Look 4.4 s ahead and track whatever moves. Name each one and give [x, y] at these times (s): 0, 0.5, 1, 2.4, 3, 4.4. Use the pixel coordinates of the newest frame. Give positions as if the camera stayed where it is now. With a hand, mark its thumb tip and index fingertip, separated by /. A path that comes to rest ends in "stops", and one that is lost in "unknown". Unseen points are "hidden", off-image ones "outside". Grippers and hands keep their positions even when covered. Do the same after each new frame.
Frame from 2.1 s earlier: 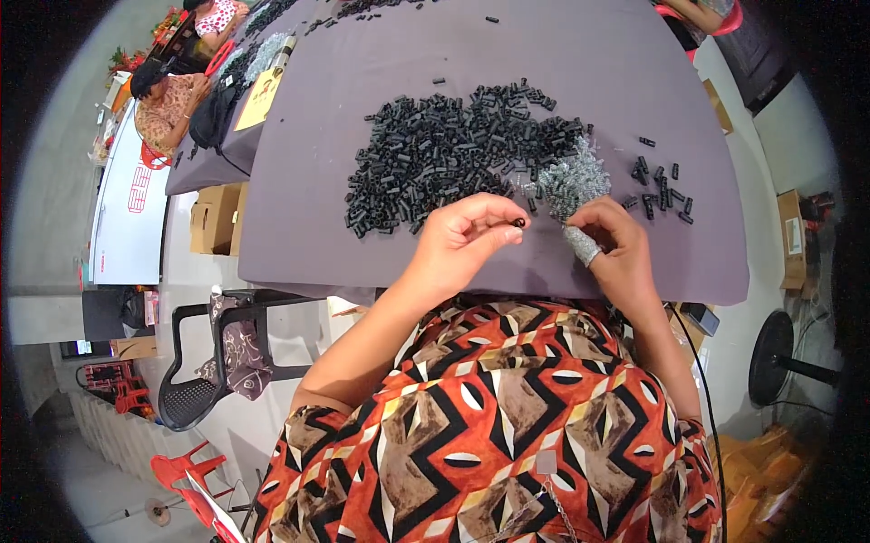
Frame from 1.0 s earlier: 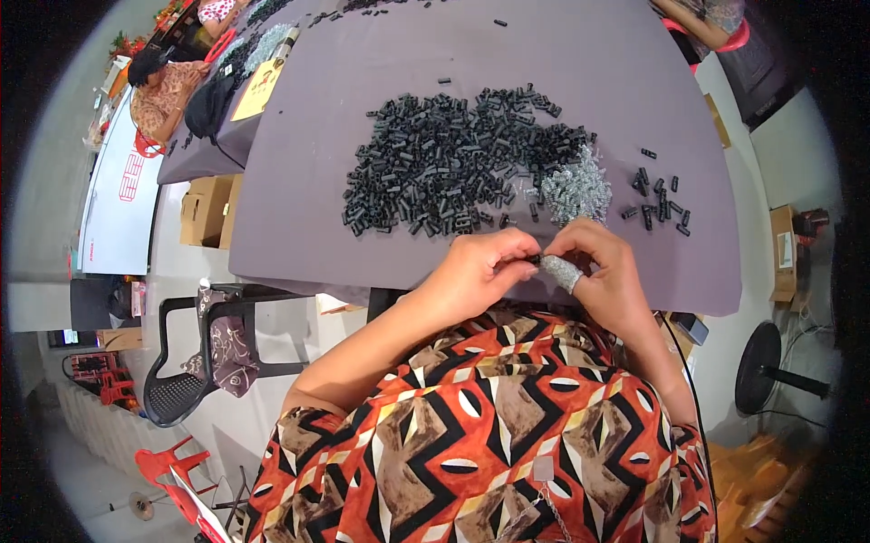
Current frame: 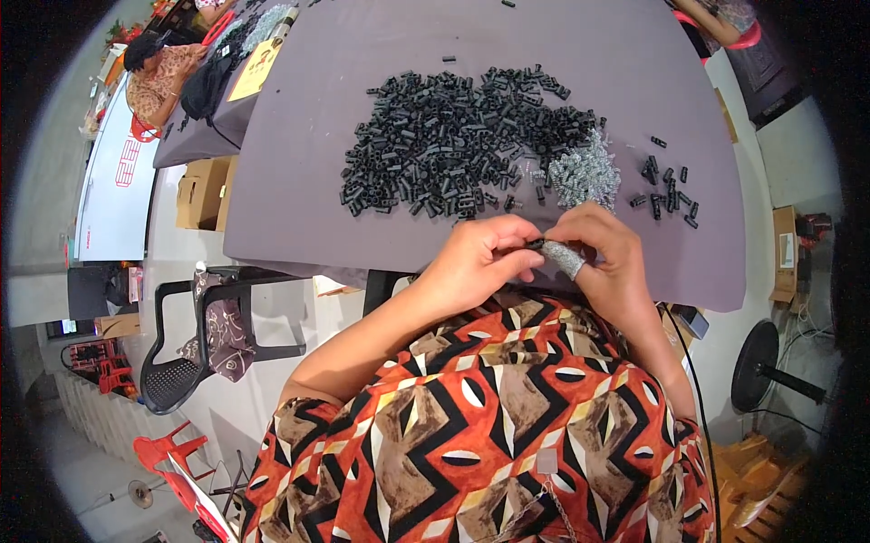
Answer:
black plastic tube housing: [533, 244] [529, 248] [506, 249] [520, 232] stops
left hand: [531, 253]/[540, 246] [529, 246]/[542, 251] [517, 243]/[534, 248] [514, 236]/[522, 234] [512, 238]/[519, 236] [522, 240]/[528, 240]
right hand: [563, 256]/[555, 234] [553, 269]/[540, 235] [545, 257]/[529, 233] [539, 234]/[531, 217] [544, 223]/[540, 210] [558, 249]/[537, 208]

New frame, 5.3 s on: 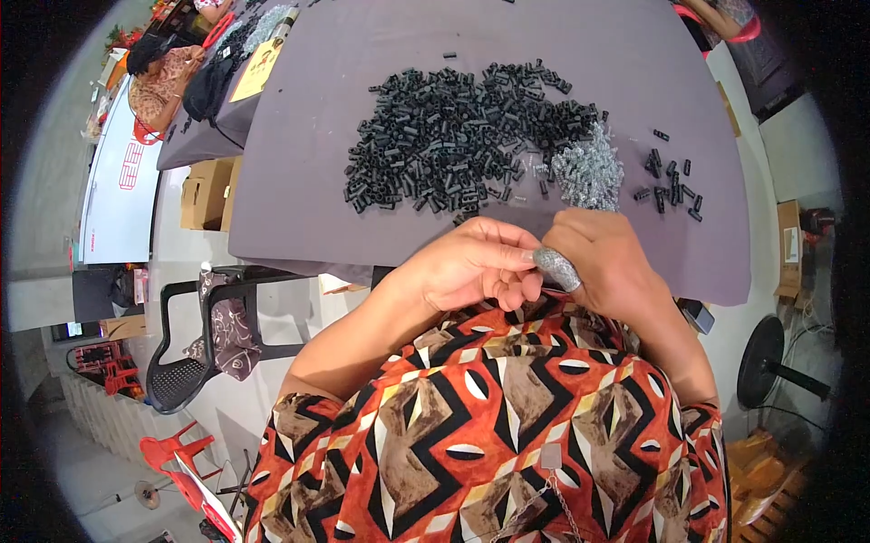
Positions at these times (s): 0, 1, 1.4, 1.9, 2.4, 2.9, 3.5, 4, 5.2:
black plastic tube housing: [536, 252] [547, 242] [547, 250] [596, 146] [624, 67] stops
black plastic tube housing: hidden hidden hidden hidden [547, 181] [536, 188] [515, 210] [509, 211] hidden
black plastic tube housing: hidden hidden hidden hidden hidden hidden hidden [497, 172] [517, 223]
left hand: [529, 250]/[540, 257] [539, 245]/[549, 245] [540, 248]/[549, 253] [542, 195]/[550, 183] [538, 186]/[539, 174] [529, 195]/[530, 183] [506, 212]/[507, 201] [491, 178]/[495, 166] [513, 232]/[521, 216]
right hand: [556, 270]/[548, 245] [534, 253]/[544, 229] [526, 263]/[546, 245] [642, 163]/[656, 151] [582, 216]/[574, 196] [590, 218]/[579, 197] [600, 228]/[590, 200] [621, 228]/[615, 204] [615, 248]/[610, 229]

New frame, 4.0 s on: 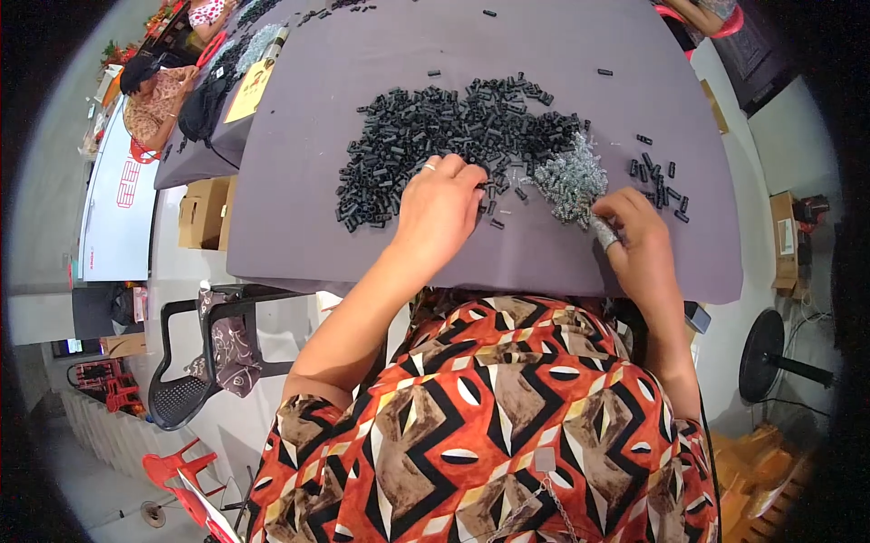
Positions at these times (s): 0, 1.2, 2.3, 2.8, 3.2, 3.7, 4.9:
black plastic tube housing: [483, 186] [504, 236] [521, 272] [485, 248] [483, 241] [510, 255] [515, 255]
left hand: [477, 193]/[481, 181] [500, 245]/[507, 229] [515, 282]/[524, 268] [483, 259]/[490, 250] [479, 251]/[486, 240] [506, 262]/[513, 258] [514, 263]/[523, 263]
right hand: [608, 234]/[600, 212] [603, 254]/[596, 236] [538, 279]/[539, 268] [517, 239]/[510, 218] [518, 239]/[499, 219] [533, 257]/[522, 245] [545, 264]/[529, 248]

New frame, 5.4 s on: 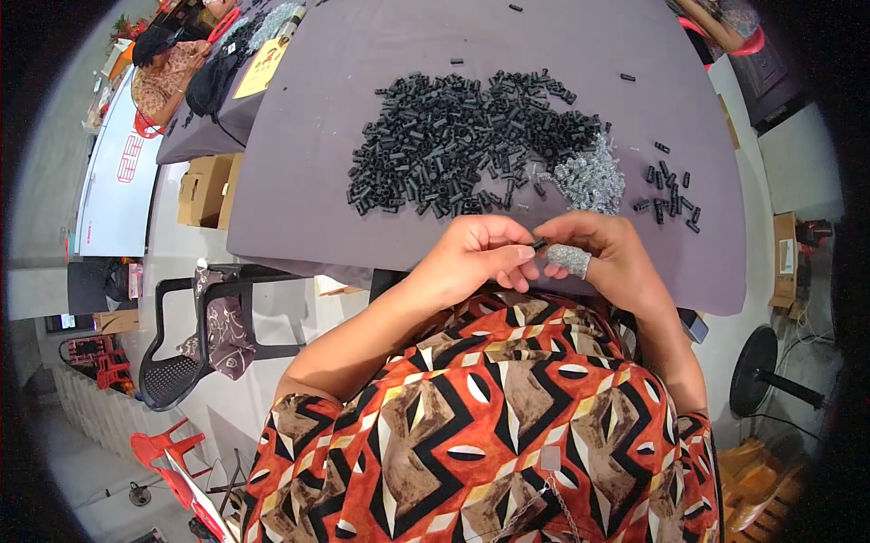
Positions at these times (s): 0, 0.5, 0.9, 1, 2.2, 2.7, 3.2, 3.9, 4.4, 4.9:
black plastic tube housing: [536, 246] [531, 247] hidden hidden [546, 224] [538, 237] [540, 248] [537, 247] [539, 252] [667, 203]
left hand: [526, 251]/[533, 253] [524, 253]/[531, 254] [525, 263]/[532, 263] [526, 263]/[533, 265] [531, 226]/[541, 222] [530, 231]/[544, 235] [531, 243]/[542, 249] [524, 244]/[541, 247] [527, 243]/[541, 250] [478, 199]/[484, 186]
right hand: [568, 262]/[542, 239] [553, 256]/[544, 240] [552, 270]/[545, 258] [548, 270]/[546, 259] [530, 262]/[543, 209] [530, 254]/[536, 222] [532, 261]/[539, 239] [530, 264]/[541, 244] [531, 267]/[543, 248] [658, 208]/[668, 195]

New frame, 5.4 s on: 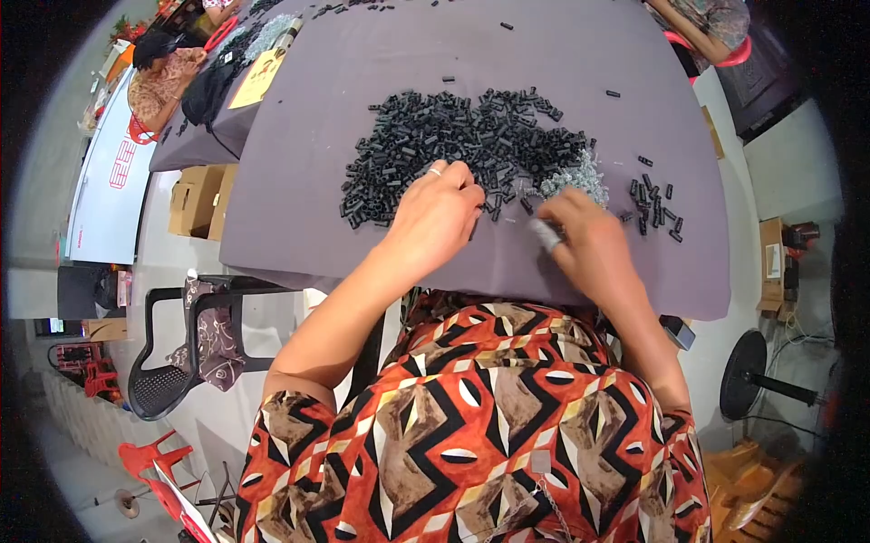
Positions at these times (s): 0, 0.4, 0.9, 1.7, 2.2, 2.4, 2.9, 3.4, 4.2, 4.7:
black plastic tube housing: hidden [477, 197] [502, 237] [498, 233] [515, 261] [515, 262] [484, 229] [490, 230] [502, 246] [504, 249]
left hand: [471, 211]/[473, 203] [468, 203]/[469, 191] [494, 244]/[503, 229] [492, 235]/[494, 226] [509, 264]/[517, 260] [511, 268]/[519, 266] [476, 234]/[488, 235] [481, 236]/[491, 234] [496, 252]/[505, 247] [499, 255]/[509, 252]
right hand: [552, 232]/[550, 211] [525, 229]/[517, 216] [535, 248]/[533, 233] [528, 262]/[531, 250] [534, 270]/[533, 257] [535, 268]/[529, 255] [515, 216]/[504, 199] [515, 233]/[509, 220] [516, 249]/[509, 239] [526, 258]/[516, 242]

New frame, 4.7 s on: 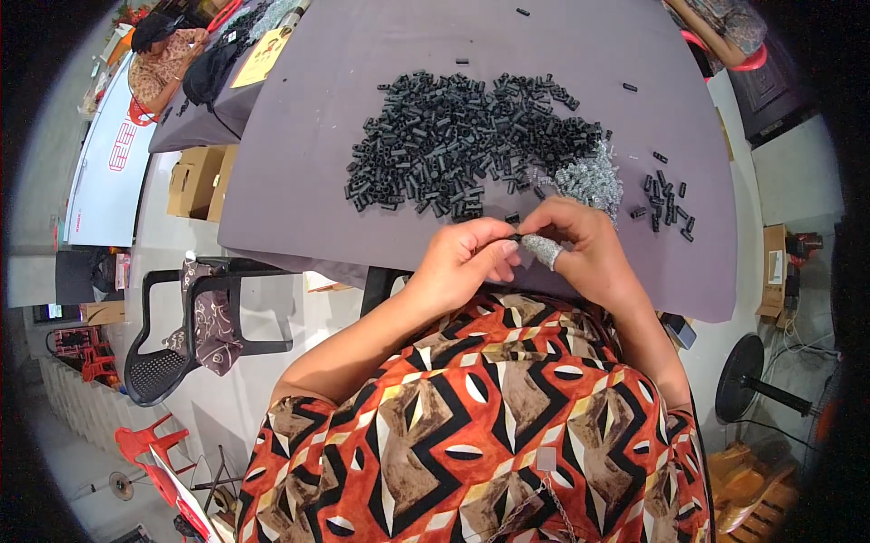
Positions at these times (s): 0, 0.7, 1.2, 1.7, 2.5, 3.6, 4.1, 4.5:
black plastic tube housing: [515, 238] [523, 241] [527, 242] [532, 243] [523, 255] hidden hidden hidden
left hand: [510, 244]/[520, 241] [513, 249]/[521, 260] [518, 264]/[526, 276] [519, 254]/[530, 256] [515, 252]/[522, 257] [496, 211]/[500, 196] [525, 194]/[530, 183] [490, 200]/[494, 191]
right hand: [538, 248]/[528, 231] [551, 252]/[534, 225] [535, 258]/[537, 247] [531, 273]/[534, 230] [501, 274]/[526, 251] [647, 206]/[650, 193] [651, 208]/[656, 193] [592, 224]/[587, 200]

